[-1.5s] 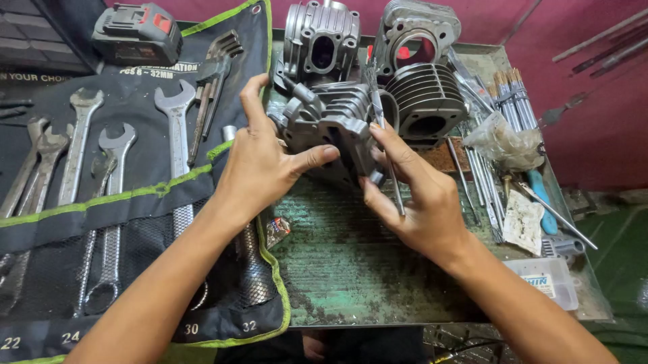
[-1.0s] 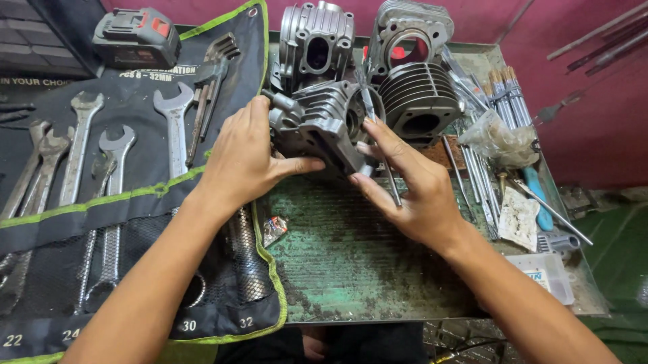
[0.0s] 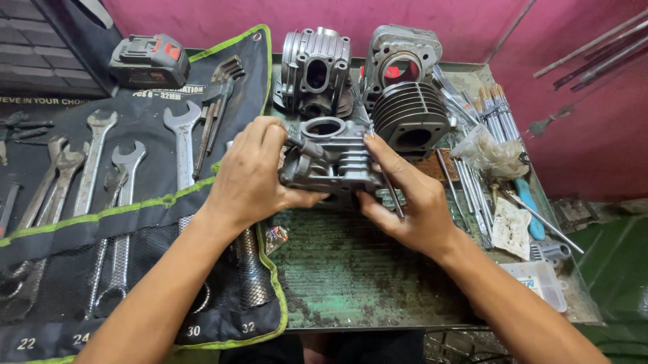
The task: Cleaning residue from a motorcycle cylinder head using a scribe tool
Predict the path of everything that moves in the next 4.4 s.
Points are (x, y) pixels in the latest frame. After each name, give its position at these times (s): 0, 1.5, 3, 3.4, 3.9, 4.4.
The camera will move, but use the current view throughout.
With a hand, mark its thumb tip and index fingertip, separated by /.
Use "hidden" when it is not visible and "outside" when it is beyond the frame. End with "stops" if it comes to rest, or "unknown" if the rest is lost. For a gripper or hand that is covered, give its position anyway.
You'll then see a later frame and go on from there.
silver finned cylinder head with round port: (327, 158) (318, 132) (318, 142) stops
long thin metal scribe tool: (381, 162) (439, 129) (406, 173) (425, 162) (440, 157) (439, 161)
left hand: (316, 193)/(283, 146) (312, 177)/(298, 104) (316, 187)/(309, 125) stops
right hand: (362, 193)/(367, 142) (442, 145)/(449, 133) (413, 175)/(404, 168) (429, 157)/(427, 157) (449, 150)/(441, 151) (444, 152)/(437, 153)

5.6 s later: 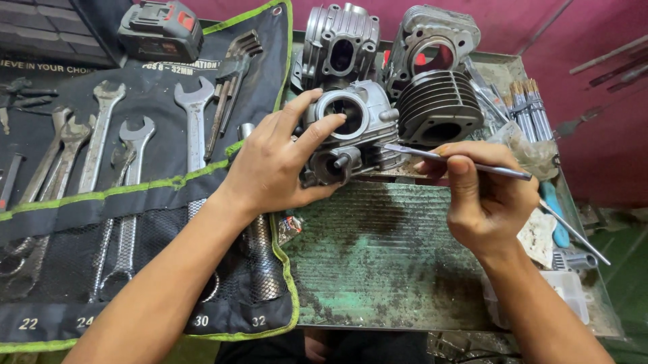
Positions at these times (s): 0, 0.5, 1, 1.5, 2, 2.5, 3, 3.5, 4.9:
long thin metal scribe tool: (454, 161) (450, 169) (455, 170) (451, 149) (455, 161) (442, 181) (495, 161) (457, 152) (455, 157)
right hand: (456, 159)/(447, 154) (452, 168)/(442, 162) (463, 167)/(453, 164) (461, 138)/(451, 144) (465, 158)/(448, 156) (437, 179)/(431, 177) (498, 160)/(494, 158) (470, 140)/(452, 146) (466, 152)/(451, 152)

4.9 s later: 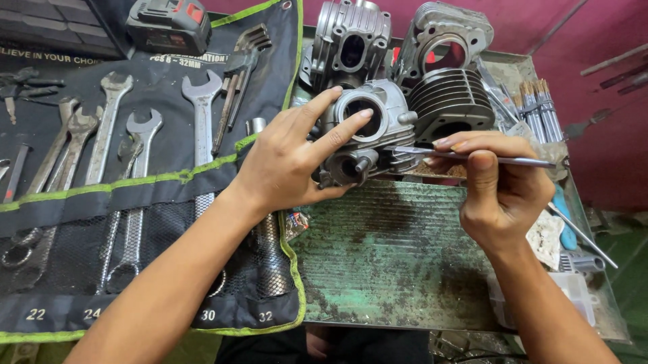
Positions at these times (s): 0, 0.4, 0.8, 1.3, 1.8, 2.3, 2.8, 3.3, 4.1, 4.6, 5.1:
long thin metal scribe tool: (470, 157) (460, 191) (441, 188) (522, 144) (466, 157) (466, 170) (447, 176) (449, 181) (506, 166) (494, 151) (479, 160)
left hand: (353, 181)/(362, 115) (355, 186)/(370, 126) (356, 181)/(362, 112) (352, 176)/(355, 107) (351, 178)/(358, 109) (355, 183)/(367, 119) (354, 178)/(360, 107) (352, 182)/(369, 117) stops
right hand: (483, 151)/(465, 151) (448, 185)/(448, 178) (432, 188)/(428, 180) (528, 144)/(538, 133) (456, 158)/(465, 145) (448, 168)/(465, 163) (435, 173)/(436, 164) (426, 172)/(430, 168) (487, 144)/(488, 145) (478, 141)/(490, 143) (452, 146)/(470, 152)

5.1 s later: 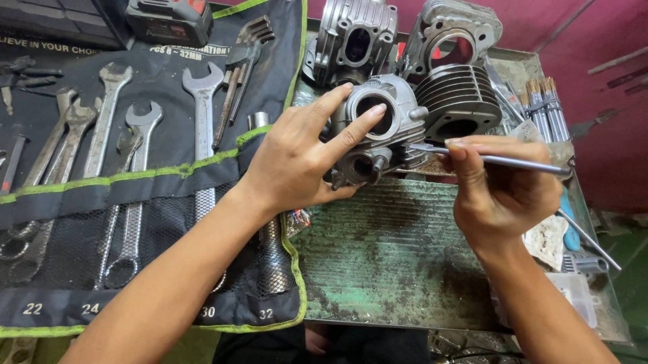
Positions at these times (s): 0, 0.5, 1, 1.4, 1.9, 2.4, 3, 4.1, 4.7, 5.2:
long thin metal scribe tool: (487, 159) (458, 172) (450, 180) (535, 136) (479, 142) (495, 153) (475, 177) (460, 184) (521, 151) (471, 158)
left hand: (361, 178)/(376, 112) (359, 181)/(370, 103) (360, 181)/(372, 103) (354, 183)/(367, 105) (356, 180)/(365, 102) (358, 180)/(372, 111) (361, 179)/(374, 112) (359, 189)/(379, 111) (358, 179)/(364, 101) (354, 184)/(366, 105)
right hand: (460, 144)/(478, 150) (437, 163)/(447, 161) (434, 169)/(425, 163) (523, 129)/(544, 116) (460, 138)/(475, 137) (469, 146)/(493, 144) (447, 163)/(475, 171) (427, 169)/(449, 170) (516, 138)/(533, 126) (451, 162)/(474, 144)

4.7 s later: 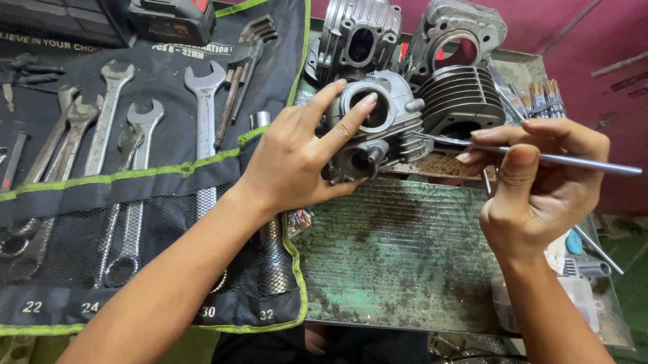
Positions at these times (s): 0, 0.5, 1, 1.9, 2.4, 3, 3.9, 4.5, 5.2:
long thin metal scribe tool: (526, 154) (475, 161) (484, 164) (463, 176) (473, 173) (445, 163) (534, 159) (467, 162) (512, 144)
left hand: (360, 179)/(368, 102) (356, 184)/(370, 105) (356, 187)/(372, 106) (369, 184)/(383, 112) (366, 182)/(370, 99) (364, 171)/(361, 90) (366, 174)/(368, 100) (365, 179)/(370, 102) (360, 183)/(372, 106)
right hand: (522, 141)/(539, 129) (456, 164)/(479, 147) (463, 162)/(487, 158) (436, 166)/(464, 162) (440, 157)/(464, 163) (431, 153)/(426, 148) (502, 142)/(532, 148) (440, 157)/(453, 150) (486, 138)/(507, 128)

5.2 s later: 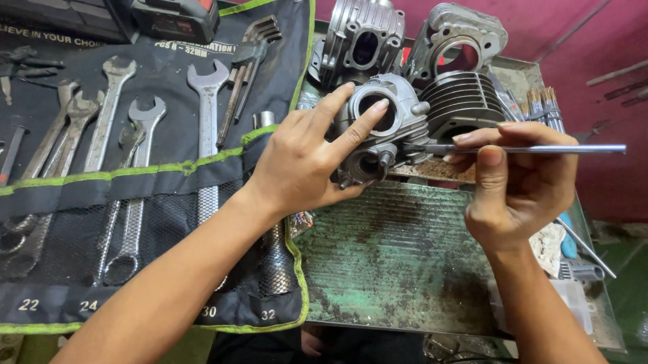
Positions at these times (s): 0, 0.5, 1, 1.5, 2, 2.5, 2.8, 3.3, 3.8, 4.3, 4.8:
long thin metal scribe tool: (516, 149) (505, 142) (484, 158) (468, 172) (545, 136) (473, 153) (486, 153) (491, 153) (481, 162) (476, 166) (511, 157)
left hand: (363, 184)/(378, 108) (366, 185)/(378, 107) (373, 182)/(390, 114) (369, 182)/(380, 107) (371, 175)/(375, 103) (369, 177)/(376, 105) (369, 178)/(377, 106) (374, 176)/(379, 108) (373, 184)/(390, 117) (369, 187)/(388, 115) (369, 170)/(371, 96)
right hand: (491, 143)/(512, 133) (476, 132)/(501, 132) (454, 145)/(482, 151) (438, 155)/(450, 158) (527, 127)/(542, 120) (449, 154)/(459, 143) (459, 152)/(475, 142) (463, 152)/(482, 144) (448, 152)/(476, 154) (450, 151)/(465, 156) (484, 146)/(516, 150)

